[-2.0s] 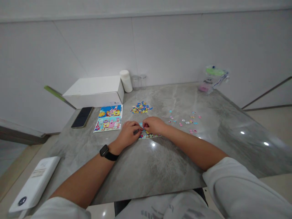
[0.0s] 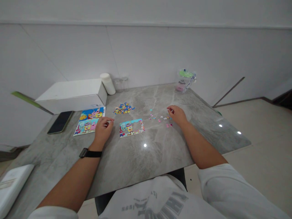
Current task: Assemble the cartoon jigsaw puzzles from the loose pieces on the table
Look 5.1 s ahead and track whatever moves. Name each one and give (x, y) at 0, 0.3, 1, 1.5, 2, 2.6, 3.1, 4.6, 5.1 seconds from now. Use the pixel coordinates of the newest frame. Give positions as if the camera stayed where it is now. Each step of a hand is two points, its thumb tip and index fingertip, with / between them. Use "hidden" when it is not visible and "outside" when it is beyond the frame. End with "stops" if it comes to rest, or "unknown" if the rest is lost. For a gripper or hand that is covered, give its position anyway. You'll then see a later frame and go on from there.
small pink and blue puzzle piece: (150, 119) (150, 119) (150, 119) (151, 118) (150, 117) (149, 117) (132, 112) (122, 129) (121, 129)
left hand: (112, 121)/(113, 121) (112, 122)/(110, 118) (109, 124)/(109, 120) (109, 124)/(108, 120) (107, 124)/(106, 119) (107, 124)/(105, 120) (112, 124)/(113, 119) (120, 131)/(121, 132) (118, 131)/(120, 130)
right hand: (169, 111)/(167, 110) (165, 113)/(163, 112) (167, 111)/(165, 109) (152, 119)/(151, 118) (151, 119)/(151, 118) (152, 121)/(151, 120) (134, 113)/(132, 114) (125, 129)/(124, 129) (125, 131)/(124, 132)

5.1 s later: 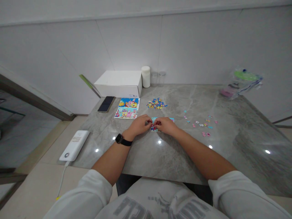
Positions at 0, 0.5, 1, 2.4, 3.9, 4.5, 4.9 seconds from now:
left hand: (151, 124)/(153, 124) (153, 130)/(153, 126) (153, 129)/(154, 127) (153, 130)/(156, 128) (149, 119)/(151, 116) stops
right hand: (156, 126)/(154, 126) (156, 126)/(154, 127) (156, 126)/(156, 125) (205, 112)/(205, 114) (209, 114)/(209, 115) (223, 112)/(222, 110) (229, 116)/(228, 113)

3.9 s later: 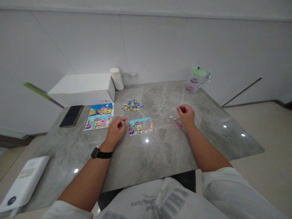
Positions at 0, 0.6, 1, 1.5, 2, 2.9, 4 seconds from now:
right hand: (178, 108)/(179, 109) (188, 105)/(187, 103) (193, 107)/(192, 104) (188, 113)/(187, 112) (186, 113)/(185, 112) (180, 115)/(178, 114) (182, 121)/(181, 120)

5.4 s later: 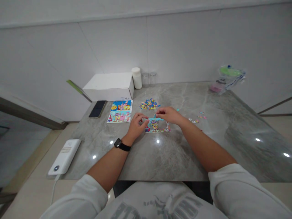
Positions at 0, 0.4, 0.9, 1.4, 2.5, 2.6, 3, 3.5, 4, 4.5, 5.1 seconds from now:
small turquoise puzzle piece: (156, 115) (151, 120) (149, 120) (150, 124) (150, 126) (150, 126) (150, 126) hidden hidden hidden hidden
left hand: (148, 121)/(148, 119) (148, 122)/(149, 123) (149, 122)/(149, 123) (149, 128)/(149, 123) (151, 133)/(150, 126) (151, 133)/(150, 126) (151, 133)/(149, 126) (151, 133)/(149, 127) (150, 130)/(151, 125) (149, 129)/(149, 122) (149, 130)/(149, 122)
right hand: (155, 116)/(156, 117) (152, 120)/(152, 121) (151, 121)/(150, 120) (154, 125)/(152, 126) (153, 127)/(151, 127) (152, 127)/(151, 127) (152, 127)/(151, 127) (153, 122)/(154, 122) (170, 110)/(169, 111) (168, 127)/(165, 121) (168, 129)/(165, 123)

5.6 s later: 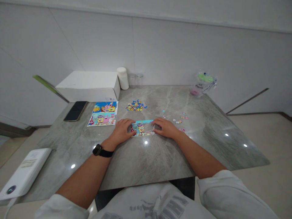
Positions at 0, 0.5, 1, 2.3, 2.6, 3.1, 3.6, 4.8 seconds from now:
small blue and lilac puzzle piece: (168, 119) (168, 119) (168, 119) (167, 119) (167, 121) (161, 117) (147, 121) (143, 125)
left hand: (135, 131)/(135, 123) (135, 131)/(136, 124) (132, 124)/(133, 122) (132, 124)/(133, 123) (132, 124)/(133, 123) (134, 125)/(136, 123) (139, 132)/(142, 126) (141, 135)/(144, 128)
right hand: (154, 130)/(151, 125) (154, 131)/(150, 125) (178, 107)/(174, 106) (168, 121)/(166, 120) (168, 123)/(166, 122) (162, 120)/(160, 119) (148, 121)/(146, 122) (146, 125)/(144, 125)

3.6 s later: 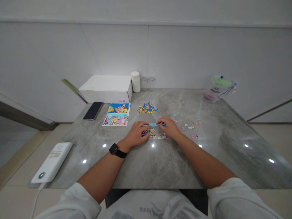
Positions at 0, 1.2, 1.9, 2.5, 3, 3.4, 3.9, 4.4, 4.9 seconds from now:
small blue and lilac puzzle piece: (158, 124) (154, 128) (153, 128) (153, 127) (156, 129) stops
left hand: (150, 134)/(153, 129) (151, 138)/(155, 131) (151, 138)/(154, 132) (151, 136)/(154, 131) (144, 127)/(147, 125) stops
right hand: (159, 124)/(157, 124) (157, 128)/(155, 127) (156, 129)/(154, 129) (158, 128)/(155, 128) (162, 126)/(157, 124) (193, 111)/(189, 109) (198, 119)/(194, 116) (195, 119)/(192, 118) (192, 121)/(188, 119)

